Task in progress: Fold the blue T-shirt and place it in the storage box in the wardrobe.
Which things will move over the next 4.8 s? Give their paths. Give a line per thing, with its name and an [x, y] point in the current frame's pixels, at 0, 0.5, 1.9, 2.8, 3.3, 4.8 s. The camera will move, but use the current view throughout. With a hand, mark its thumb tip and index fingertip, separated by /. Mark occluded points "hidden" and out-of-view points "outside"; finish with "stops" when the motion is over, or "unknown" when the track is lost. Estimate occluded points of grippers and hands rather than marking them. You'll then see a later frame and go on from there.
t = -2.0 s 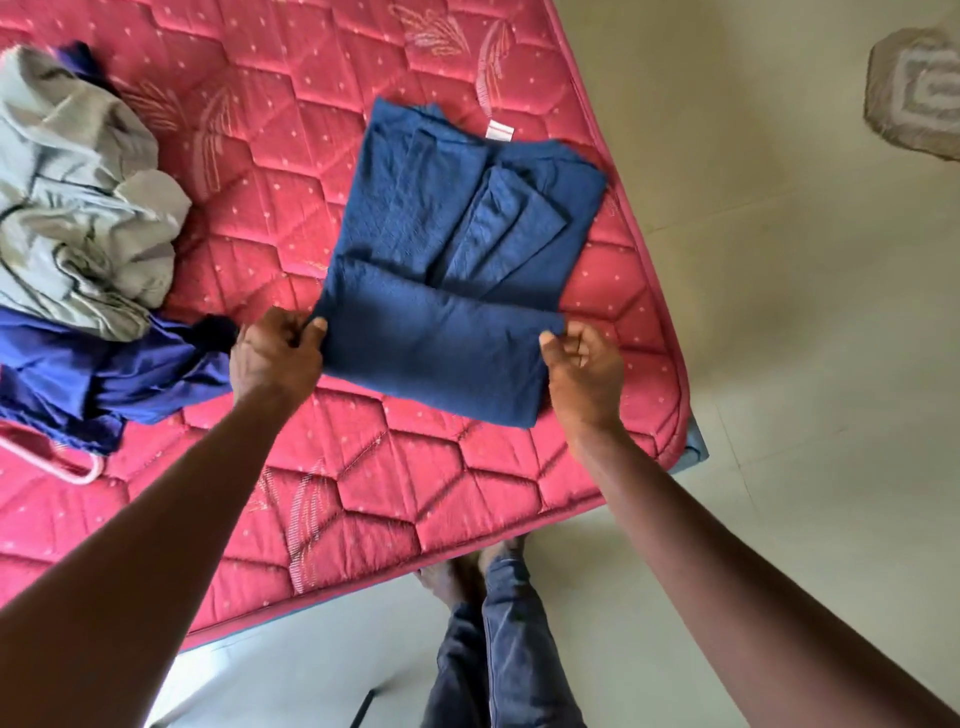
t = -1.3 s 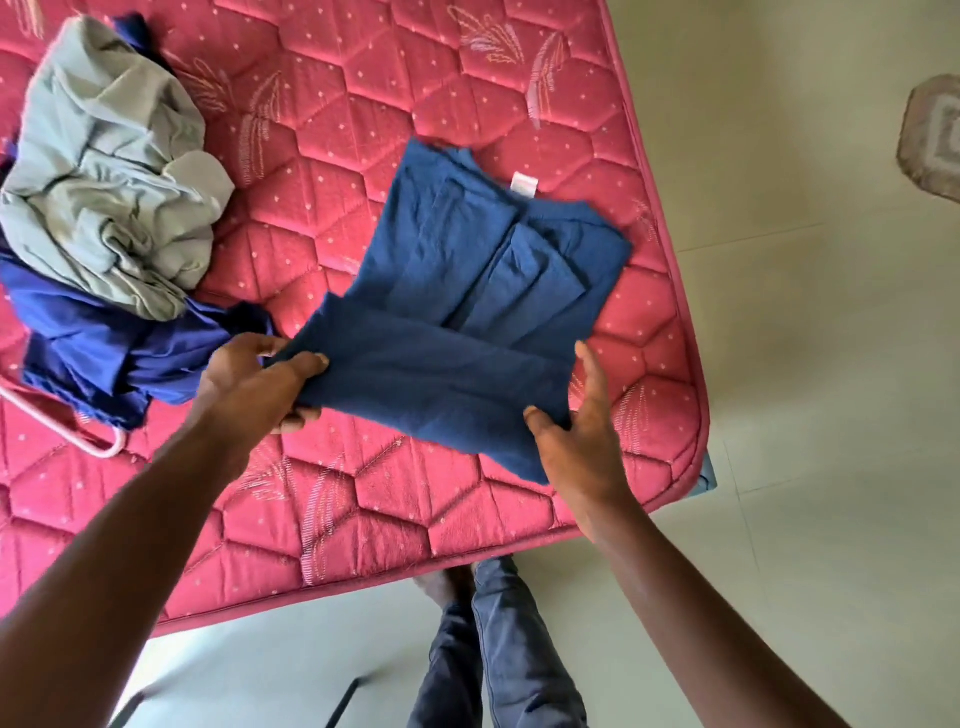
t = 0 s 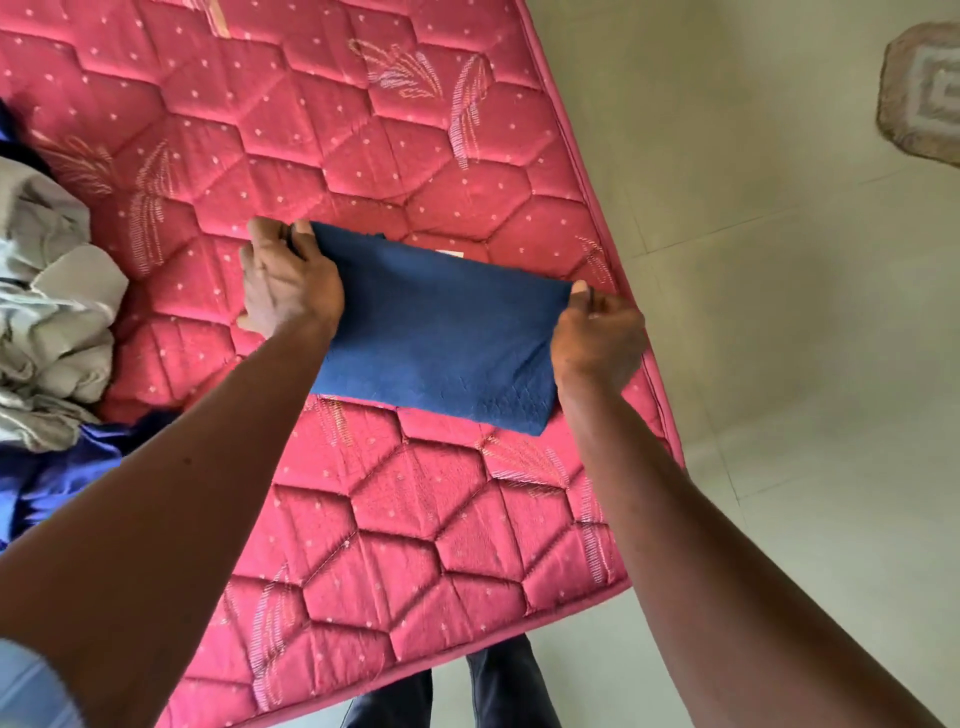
blue T-shirt: [438, 330] [416, 346] hidden hidden hidden hidden
left hand: [299, 223]/[289, 239] [351, 301]/[334, 311] unknown
right hand: [590, 281]/[573, 315] [493, 365]/[511, 373] unknown

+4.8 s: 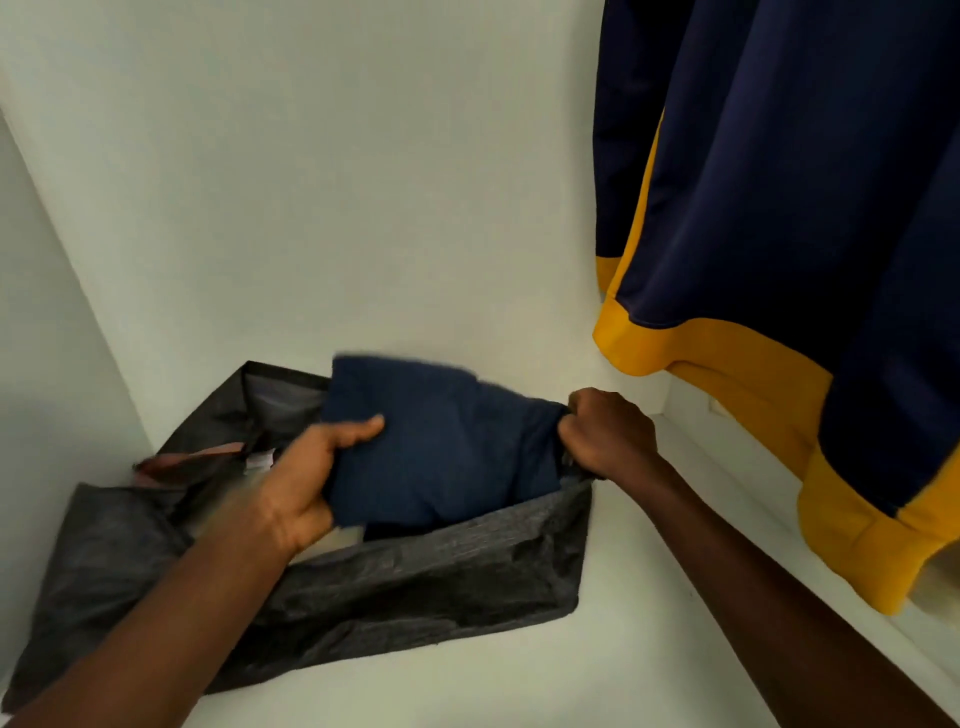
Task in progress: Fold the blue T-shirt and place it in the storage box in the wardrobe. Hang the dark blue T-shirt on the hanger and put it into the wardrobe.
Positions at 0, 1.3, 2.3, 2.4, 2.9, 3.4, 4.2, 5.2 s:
blue T-shirt: [438, 443] [445, 501] [408, 473] [408, 473] [408, 473] hidden hidden hidden
grey fabric storage box: [322, 548] [358, 511] [339, 514] [342, 507] [296, 520] hidden hidden hidden
left hand: [392, 430]/[401, 418] [519, 461]/[477, 434] [473, 373]/[472, 323] [450, 348]/[446, 334] [656, 366]/[657, 339] unknown
right hand: [574, 417]/[574, 423] [551, 357]/[558, 379] [546, 409]/[564, 397] [558, 391]/[568, 377] [655, 536]/[691, 435] unknown

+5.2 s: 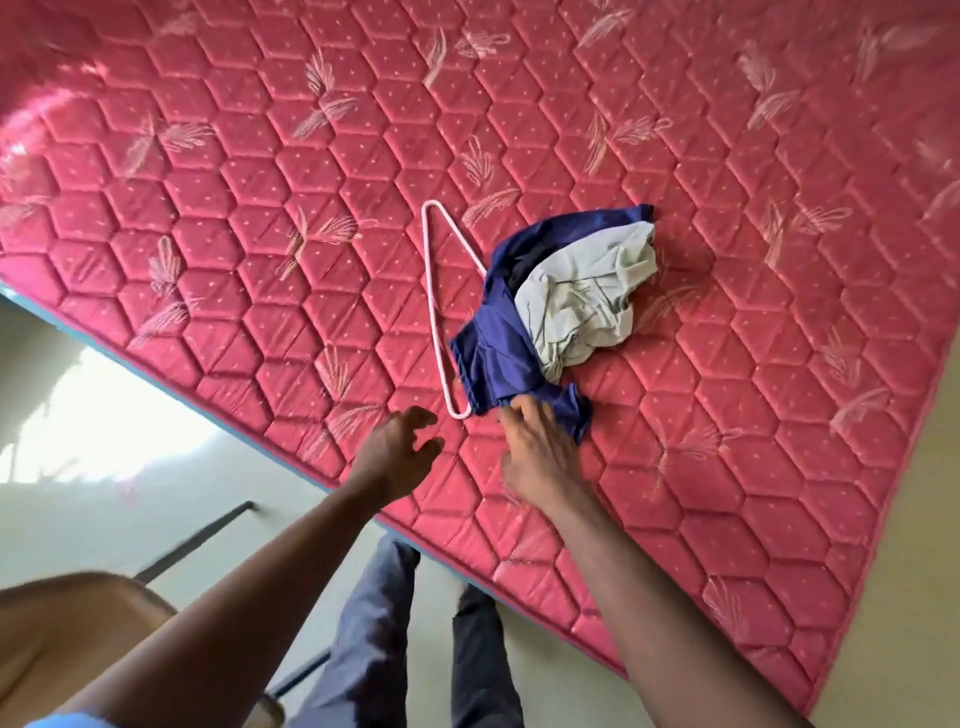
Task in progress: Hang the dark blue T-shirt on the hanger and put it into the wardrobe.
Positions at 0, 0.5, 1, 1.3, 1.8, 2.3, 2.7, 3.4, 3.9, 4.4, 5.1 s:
dark blue T-shirt: [502, 345] [529, 332] [533, 326] [619, 388] [549, 414] [542, 403] [549, 408] [554, 414] [566, 406] [581, 432] [579, 419]
pink plastic hanger: [450, 300] [452, 296] [429, 265] [478, 315] [419, 367] [471, 468] [474, 508] [509, 501] [554, 527] [571, 495] [596, 497]
left hand: [437, 445]/[430, 423] [441, 346]/[431, 333] [466, 291]/[452, 300] [517, 358]/[512, 363] [433, 423]/[435, 426] [476, 502]/[469, 503] [477, 549]/[464, 540] [504, 543]/[492, 532] [553, 564]/[538, 566] [569, 549]/[552, 549] [559, 539]/[544, 489]
right hand: [513, 450]/[500, 420] [539, 342]/[540, 326] [613, 208]/[555, 212] [832, 364]/[750, 324] [599, 506]/[598, 492] [566, 539]/[583, 497] [611, 547]/[611, 543] [624, 532]/[621, 530] [632, 535]/[656, 533] [634, 562]/[626, 581] [628, 527]/[623, 531]

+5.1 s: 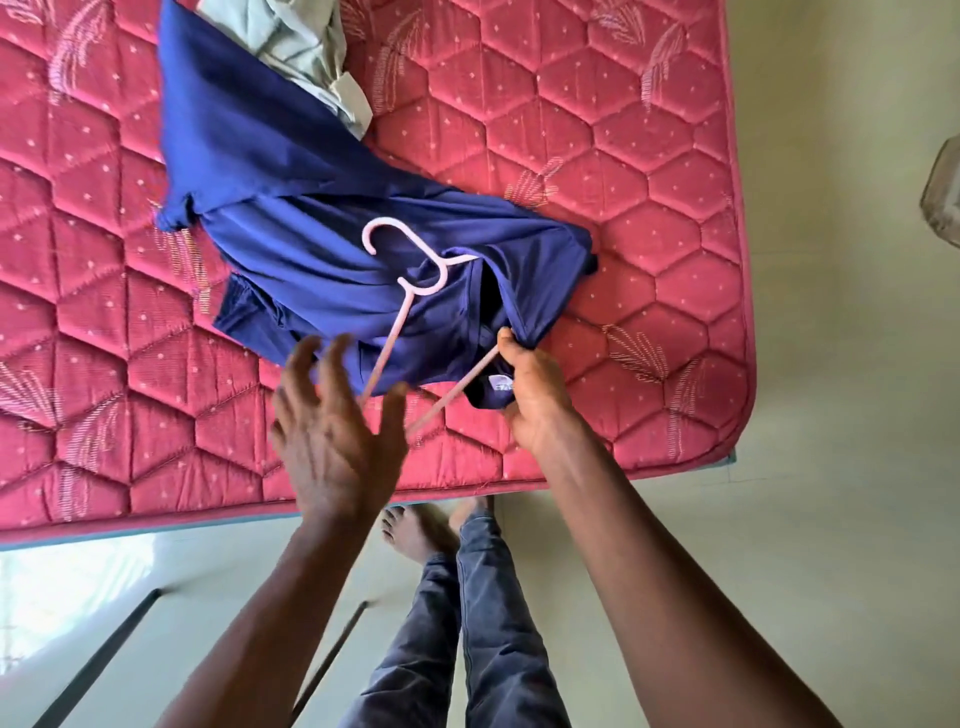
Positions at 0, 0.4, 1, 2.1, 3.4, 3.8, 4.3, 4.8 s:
dark blue T-shirt: [360, 248] [363, 246] [375, 231] [358, 212] [615, 388] outside outside outside
pink plastic hanger: [432, 323] [443, 289] [495, 258] [454, 194] outside outside outside hidden
left hand: [400, 393]/[352, 351] [413, 342]/[436, 370] [524, 317]/[529, 309] [468, 283]/[474, 287] unknown
right hand: [490, 333]/[486, 340] [497, 346]/[492, 378] [501, 394]/[508, 392] [507, 312]/[515, 309] unknown

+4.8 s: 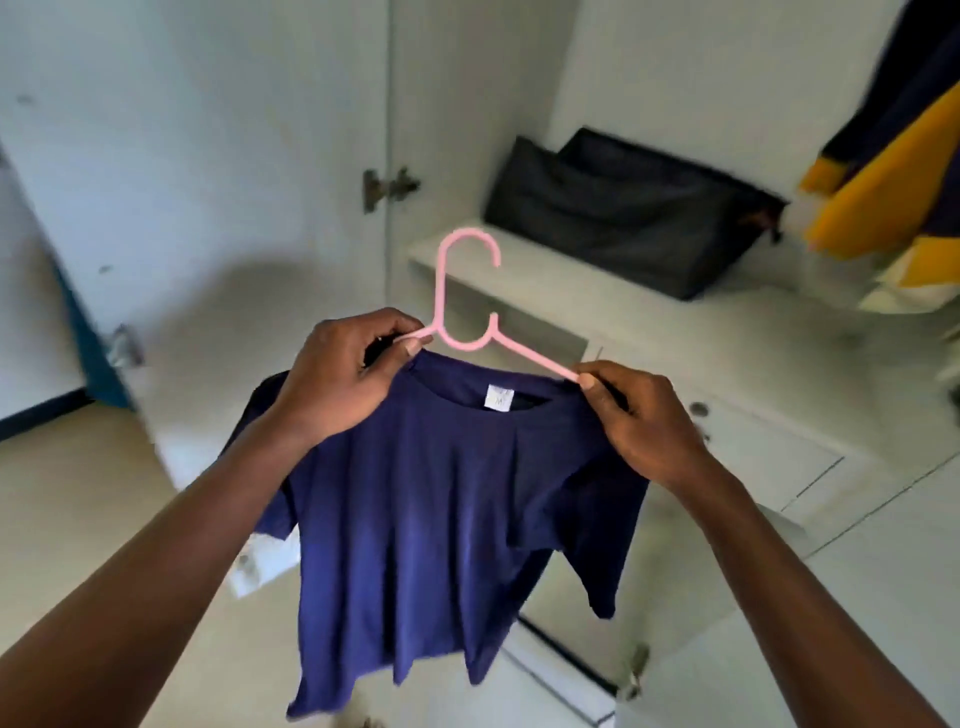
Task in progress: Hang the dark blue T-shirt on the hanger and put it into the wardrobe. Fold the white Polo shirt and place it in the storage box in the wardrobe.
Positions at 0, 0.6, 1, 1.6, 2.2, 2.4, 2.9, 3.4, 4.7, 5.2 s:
dark blue T-shirt: [435, 518] [643, 317] [826, 115] outside outside outside outside hidden hidden hidden
pink plastic hanger: [468, 333] [722, 10] outside outside outside outside hidden hidden hidden hidden
left hand: [416, 339]/[423, 340] outside/[671, 15] outside outside outside outside unknown
right hand: [582, 374]/[567, 376] [809, 44]/[816, 109] outside outside unknown

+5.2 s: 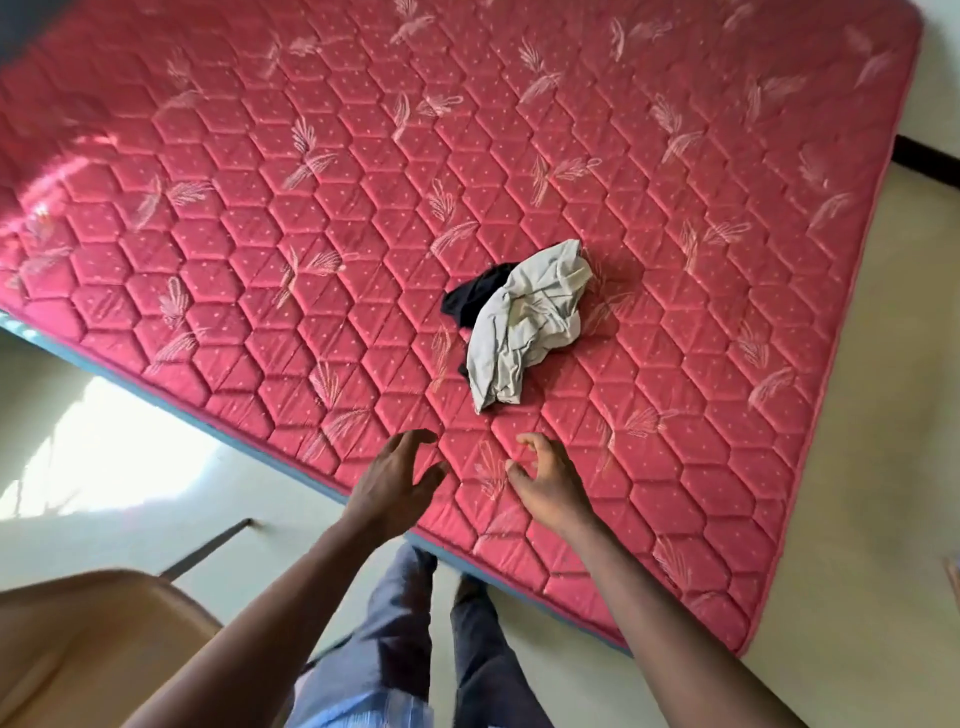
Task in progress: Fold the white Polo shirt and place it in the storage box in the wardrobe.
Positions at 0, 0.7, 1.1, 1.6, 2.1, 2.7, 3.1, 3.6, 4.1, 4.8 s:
off-white polo shirt: [528, 320] [551, 294] [575, 372] [608, 402] [640, 462] [631, 519] [717, 520] [635, 541] [619, 530] [589, 510]
black garment: [474, 296] [474, 296] [507, 301] [516, 351] [507, 437] stops
left hand: [445, 466]/[434, 437] [522, 337]/[516, 335] [542, 369]/[543, 356] [466, 321]/[470, 329] [549, 445]/[515, 377] [681, 473]/[643, 458] [777, 553]/[684, 512] [790, 353]/[793, 409] [747, 396]/[759, 452] [545, 365]/[559, 364]
right hand: [507, 466]/[515, 444] [534, 325]/[539, 336] [561, 382]/[552, 388] [622, 417]/[617, 405] [712, 428]/[681, 421] [796, 464]/[771, 451] [805, 449]/[823, 449] [711, 541]/[705, 532] [672, 565]/[664, 556] [740, 564]/[720, 554]

